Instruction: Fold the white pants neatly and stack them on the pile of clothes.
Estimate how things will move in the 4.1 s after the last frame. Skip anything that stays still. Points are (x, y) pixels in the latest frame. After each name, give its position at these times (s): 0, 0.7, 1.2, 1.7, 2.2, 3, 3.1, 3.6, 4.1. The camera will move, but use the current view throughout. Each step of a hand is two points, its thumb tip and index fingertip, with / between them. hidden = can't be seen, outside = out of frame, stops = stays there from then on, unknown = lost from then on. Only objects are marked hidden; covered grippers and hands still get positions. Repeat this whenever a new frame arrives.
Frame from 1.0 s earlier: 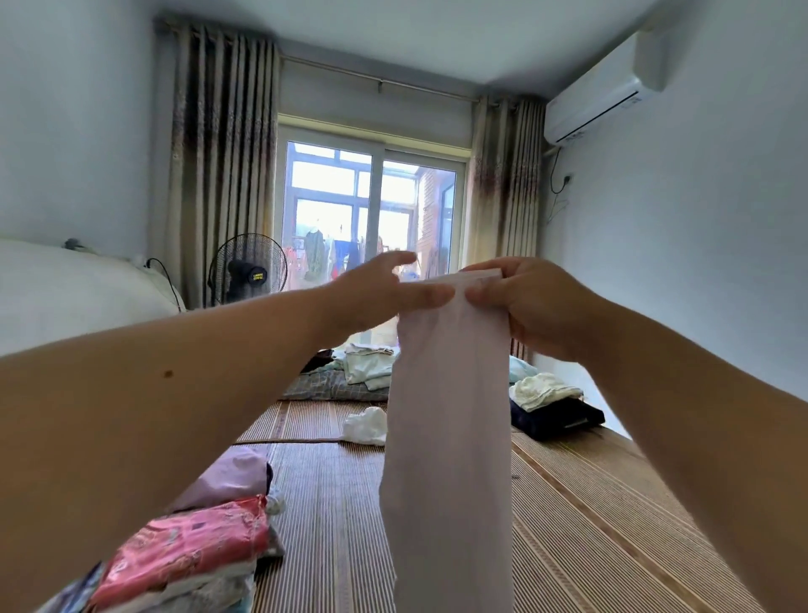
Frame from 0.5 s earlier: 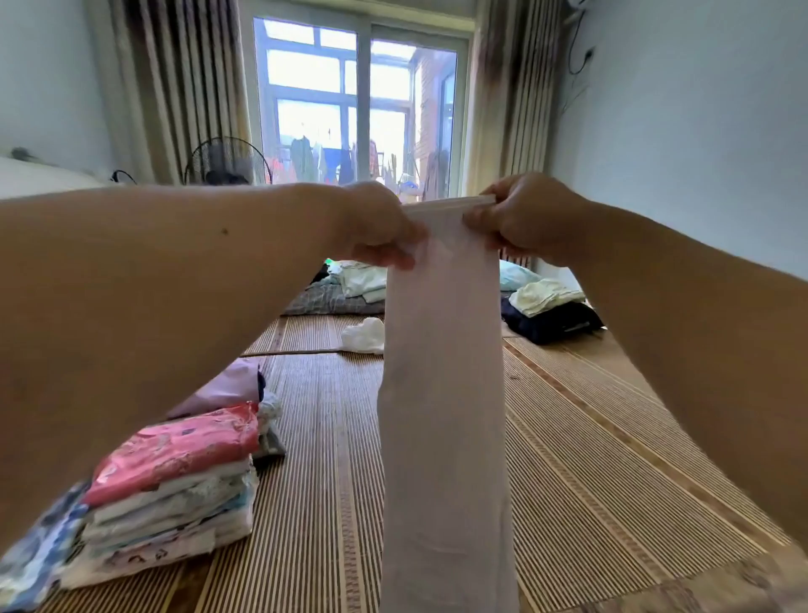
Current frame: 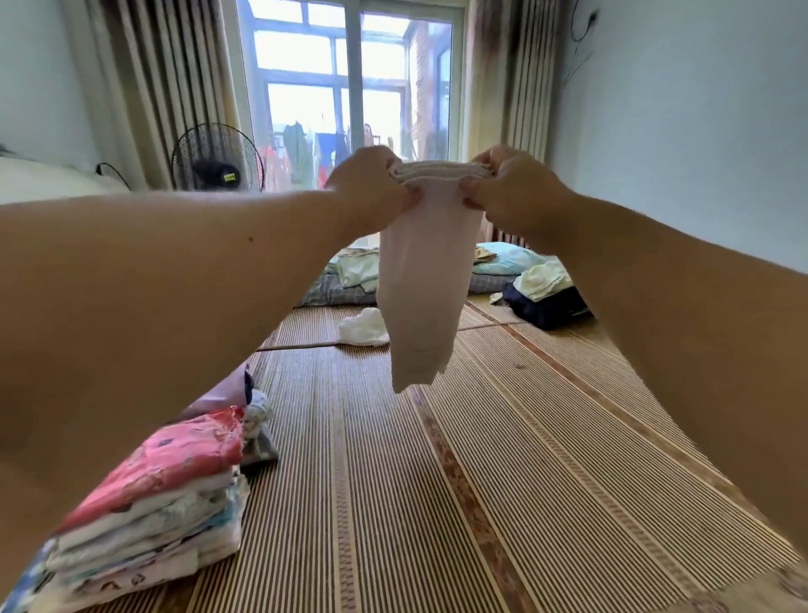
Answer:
white pants: (427, 272) (438, 588) (434, 543) (420, 590) (405, 574) (432, 612) (433, 609) outside (229, 424)
left hand: (418, 192)/(408, 188) outside outside/(445, 566) (380, 607)/outside (378, 558)/(384, 512) outside/(372, 544) (383, 603)/(377, 532) outside/(390, 543) (197, 447)/(205, 386)
right hand: (457, 178)/(461, 175) (465, 607)/(461, 611) outside/(448, 582) (474, 592)/(472, 600) (410, 539)/(421, 511) (437, 576)/(460, 557) (444, 577)/(463, 518) (464, 601)/(431, 548) (251, 435)/(264, 363)

